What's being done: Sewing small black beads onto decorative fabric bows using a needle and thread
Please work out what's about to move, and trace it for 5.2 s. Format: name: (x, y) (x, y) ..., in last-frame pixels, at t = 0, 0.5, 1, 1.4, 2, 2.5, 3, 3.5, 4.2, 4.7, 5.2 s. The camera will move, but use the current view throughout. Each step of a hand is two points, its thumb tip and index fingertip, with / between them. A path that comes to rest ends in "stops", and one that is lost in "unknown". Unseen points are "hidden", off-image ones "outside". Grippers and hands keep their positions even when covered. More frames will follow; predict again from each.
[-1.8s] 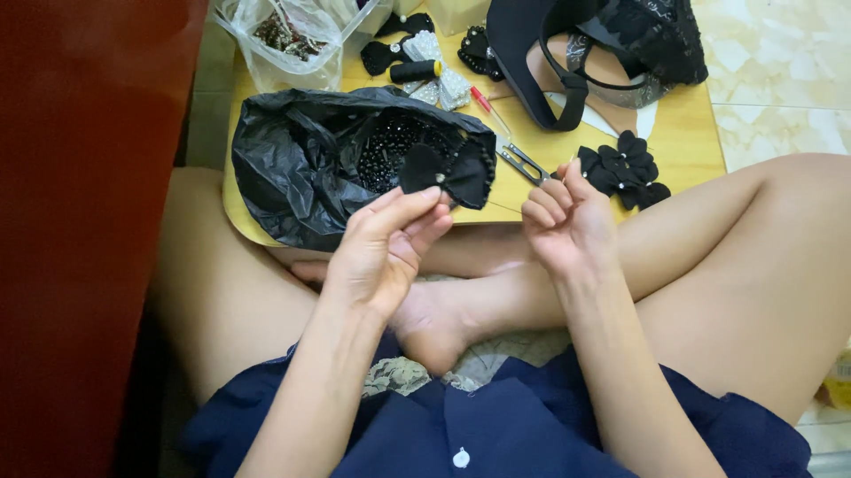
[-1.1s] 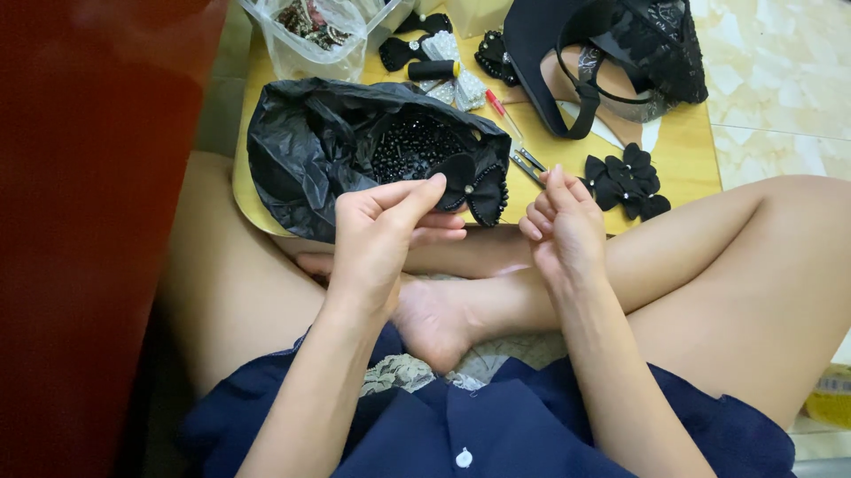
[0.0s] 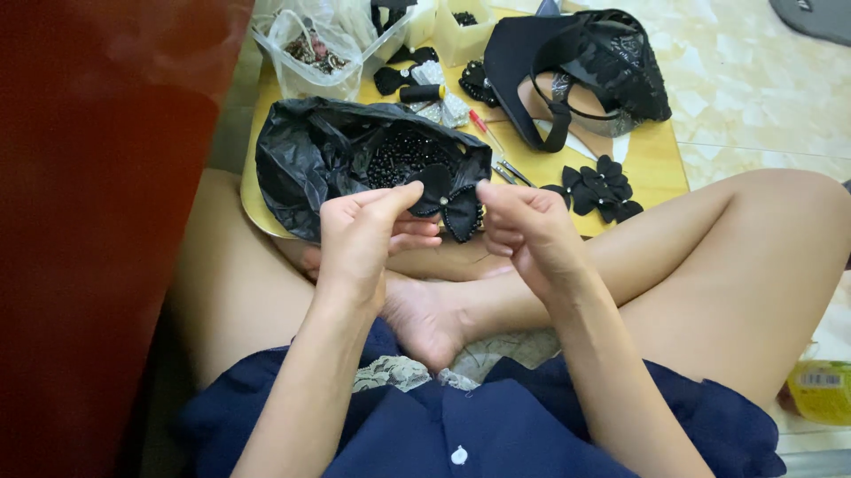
black beaded fabric bow: (445, 202) (462, 193) (458, 190) (459, 188) (474, 195) (476, 197) (477, 197) (480, 196) (486, 195) (491, 193) (493, 191)
left hand: (422, 187)/(428, 197) (437, 177)/(449, 194) (463, 190)/(462, 195) (468, 189)/(465, 197) (473, 188)/(476, 201) (476, 192)/(475, 207) (477, 192)/(476, 209) (477, 192)/(477, 211) (486, 191)/(486, 208) (487, 192)/(485, 213) (494, 191)/(493, 218)
right hand: (484, 189)/(481, 210) (482, 195)/(481, 208) (478, 190)/(478, 205) (480, 188)/(482, 201) (496, 185)/(492, 184) (487, 202)/(490, 192) (484, 202)/(490, 195) (483, 207)/(490, 196) (470, 211)/(484, 200) (465, 200)/(484, 194) (472, 200)/(494, 198)

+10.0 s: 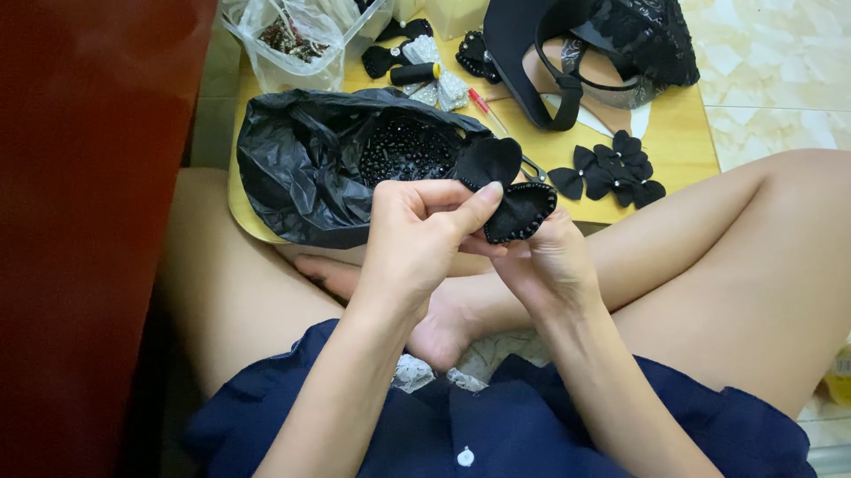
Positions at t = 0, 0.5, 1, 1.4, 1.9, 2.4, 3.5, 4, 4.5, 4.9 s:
left hand: (497, 185)/(502, 212) (487, 167)/(480, 176) (513, 172)/(489, 199) (507, 161)/(501, 180) (491, 163)/(492, 182) (495, 163)/(494, 186) (501, 165)/(501, 173) stops
right hand: (482, 205)/(502, 207) (499, 205)/(501, 188) (512, 208)/(499, 181) (506, 204)/(512, 193) (502, 210)/(504, 201) (497, 209)/(505, 199) (503, 206)/(508, 204) (507, 210)/(512, 194) (505, 210)/(506, 200) (508, 210)/(514, 200)

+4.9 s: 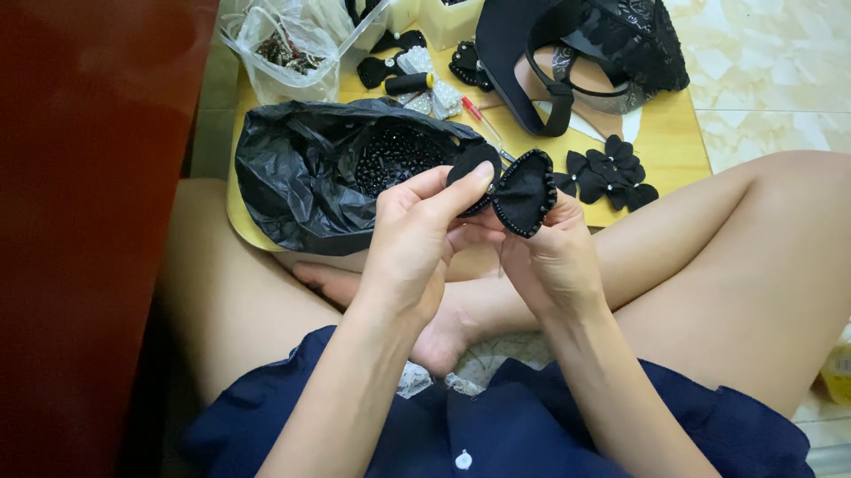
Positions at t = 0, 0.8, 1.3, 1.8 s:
black beaded fabric bow: (499, 189) (500, 201) (472, 206) (461, 232)
left hand: (489, 169)/(490, 184) (492, 180)/(491, 196) (465, 184)/(464, 203) (451, 217)/(448, 233)
right hand: (499, 214)/(504, 204) (484, 215)/(483, 188) (531, 182)/(534, 169) (567, 153)/(559, 163)

